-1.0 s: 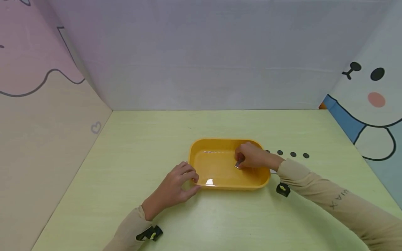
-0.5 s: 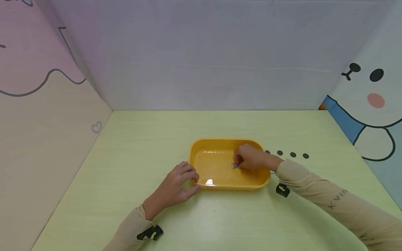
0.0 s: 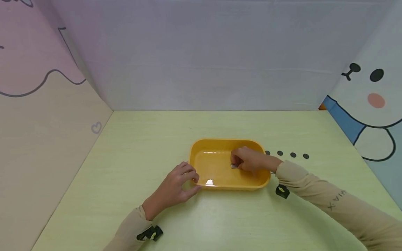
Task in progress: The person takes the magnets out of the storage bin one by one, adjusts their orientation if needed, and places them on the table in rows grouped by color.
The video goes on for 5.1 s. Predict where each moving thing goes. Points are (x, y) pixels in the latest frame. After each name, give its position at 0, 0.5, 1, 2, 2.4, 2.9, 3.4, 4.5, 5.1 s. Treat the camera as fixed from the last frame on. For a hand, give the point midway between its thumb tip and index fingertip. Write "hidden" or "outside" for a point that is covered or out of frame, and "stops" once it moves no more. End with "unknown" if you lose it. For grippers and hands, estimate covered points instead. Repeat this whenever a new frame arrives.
small silver rectangular magnet: (234, 166) (234, 165) (235, 164) (237, 167) (237, 167) (240, 166) (247, 164) (263, 166) (273, 166)
right hand: (235, 166) (235, 165) (233, 164) (234, 168) (235, 168) (237, 168) (244, 166) (260, 167) (271, 168)

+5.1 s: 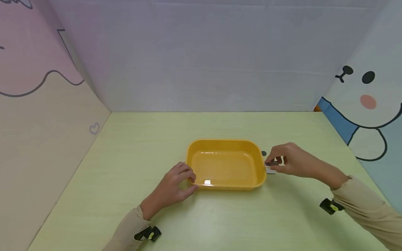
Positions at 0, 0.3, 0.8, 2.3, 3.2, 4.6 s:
small silver rectangular magnet: (269, 165) (274, 165) (280, 165) (292, 165) (291, 170) (292, 171)
right hand: (267, 167) (270, 168) (278, 168) (291, 166) (290, 171) (291, 174)

